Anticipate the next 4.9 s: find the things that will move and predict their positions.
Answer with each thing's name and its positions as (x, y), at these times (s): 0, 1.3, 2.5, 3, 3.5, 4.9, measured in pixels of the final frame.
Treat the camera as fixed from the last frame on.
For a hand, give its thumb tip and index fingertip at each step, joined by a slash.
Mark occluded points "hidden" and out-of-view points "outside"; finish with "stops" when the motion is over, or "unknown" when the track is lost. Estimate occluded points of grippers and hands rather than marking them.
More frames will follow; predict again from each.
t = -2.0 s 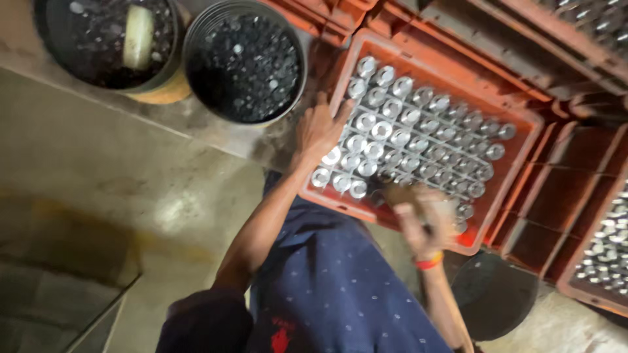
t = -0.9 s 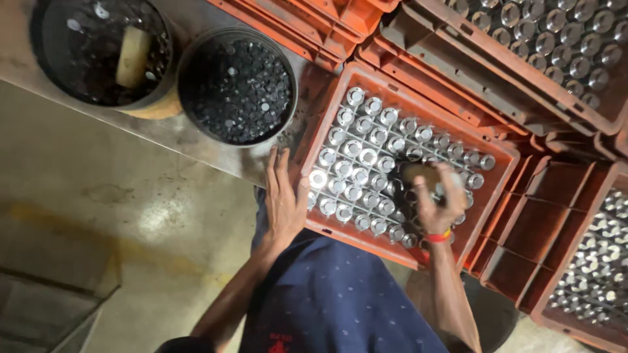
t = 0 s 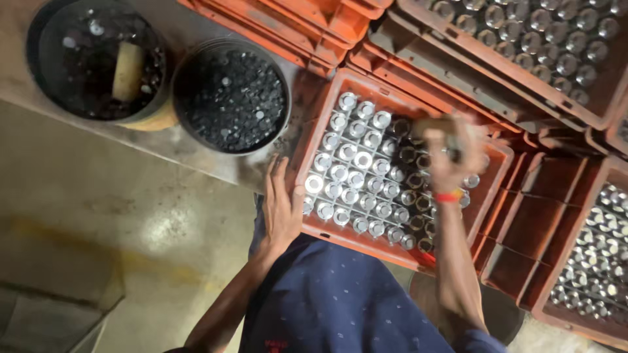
cream plastic rod: (440, 131) (380, 146) (372, 201) (365, 212) (348, 224) (353, 131)
left hand: (301, 184)/(284, 158) (309, 188)/(294, 160) (304, 184)/(291, 157) (301, 183)/(290, 157) (304, 185)/(294, 159) (299, 191)/(297, 162)
right hand: (430, 131)/(451, 115) (397, 144)/(413, 129) (379, 195)/(395, 182) (373, 212)/(393, 200) (363, 231)/(382, 222) (372, 138)/(389, 124)

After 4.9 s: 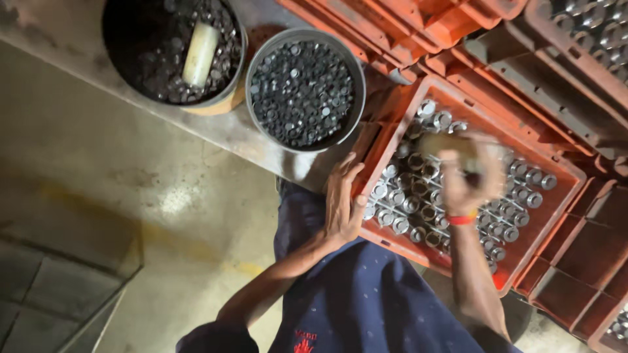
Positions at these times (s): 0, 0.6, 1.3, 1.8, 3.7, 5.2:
cream plastic rod: (456, 150) (470, 107) (446, 201) hidden (287, 62) (287, 62)
left hand: (361, 195)/(357, 163) (359, 192)/(357, 163) (371, 187)/(357, 155) (360, 177)/(349, 152) (487, 248)/(501, 216) (174, 34)/(168, 32)
right hand: (444, 149)/(464, 136) (463, 106)/(496, 85) (432, 196)/(452, 187) (471, 230)/(482, 220) unknown

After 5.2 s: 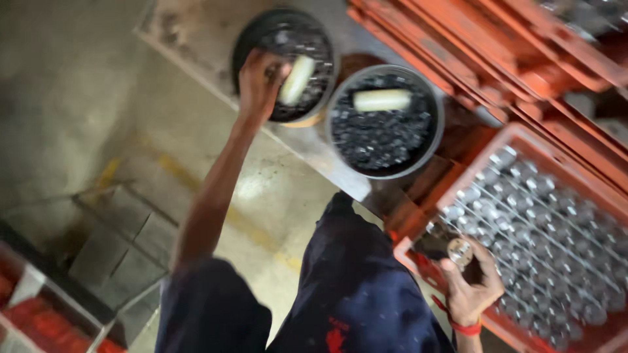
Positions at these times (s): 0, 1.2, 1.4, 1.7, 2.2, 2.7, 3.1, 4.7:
cream plastic rod: (382, 101) (382, 101) (382, 101) (382, 92) (393, 212) (418, 225) (374, 99) hidden
orange crate of metal cylinders: (530, 247) (530, 247) (530, 247) (530, 247) (530, 247) (530, 247) (530, 247) (495, 223)
shiny metal cylinder: (461, 255) (495, 341) (509, 299) (522, 293) (475, 301) (481, 300) outside hidden
left hand: (293, 70)/(289, 68) (485, 336)/(492, 323) (466, 217)/(468, 207) (384, 98)/(386, 75) (398, 227)/(407, 195) (426, 248)/(414, 199) (361, 102)/(383, 77) (423, 149)/(405, 134)
right hand: (445, 259)/(467, 239) (472, 338)/(511, 336) (519, 307)/(524, 289) (525, 291)/(530, 280) (450, 296)/(490, 297) (459, 298)/(499, 297) outside outside

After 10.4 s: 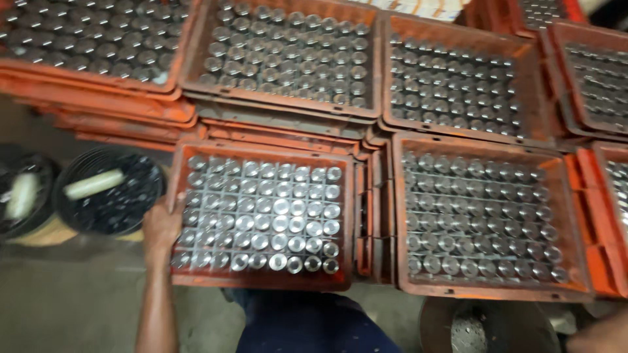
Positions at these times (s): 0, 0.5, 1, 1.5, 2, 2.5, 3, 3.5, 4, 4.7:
orange crate of metal cylinders: (263, 216) (256, 207) (256, 207) (256, 207) (256, 207) (256, 207) (256, 207) (270, 233) (297, 211) (285, 200)
bucket of black rings: (110, 193) (110, 193) (110, 193) (110, 193) (110, 193) (110, 193) (110, 193) (110, 193) (110, 193) (151, 193)
left hand: (183, 194)/(174, 201) (180, 198)/(166, 191) (139, 230)/(121, 217) (55, 310)/(35, 316) outside (71, 266)/(84, 256) (189, 278)/(204, 262) (224, 270)/(223, 253) (242, 234)/(243, 224) (26, 260)/(16, 260)

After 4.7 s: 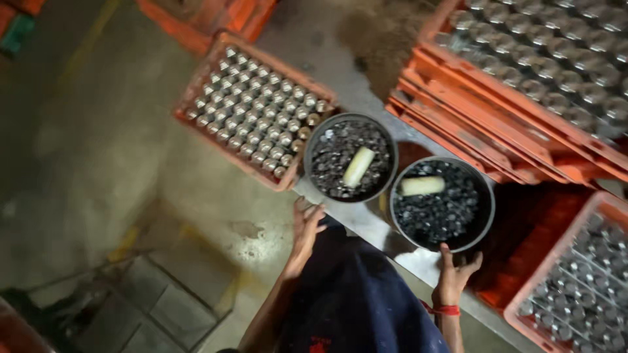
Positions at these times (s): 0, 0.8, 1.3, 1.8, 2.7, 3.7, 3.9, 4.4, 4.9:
cream plastic rod: (423, 185) (430, 223) (349, 86) (350, 9) (347, 16) stops
bucket of black rings: (442, 204) (459, 254) (380, 104) (372, 30) (367, 38) stops
bucket of dark discs: (350, 158) (355, 144) outside outside (294, 24) stops
faded orange crate of metal cylinders: (255, 110) (255, 110) (255, 110) (255, 110) (263, 117) (375, 182) (377, 179) (374, 172) (374, 172)
left hand: (322, 207)/(305, 196) (308, 180)/(320, 177) (262, 37)/(263, 28) (302, 31)/(314, 40) (217, 157)/(214, 154) (269, 176)/(278, 167) (272, 170)/(279, 162) (342, 80)/(345, 59) (390, 63)/(392, 48)
right hand: (444, 244)/(480, 245) (447, 264)/(460, 248) (395, 171)/(396, 155) (370, 68)/(369, 68) (309, 165)/(315, 161) (436, 218)/(435, 216) (442, 211)/(449, 212) (397, 193)/(420, 190) (393, 208)/(415, 198)

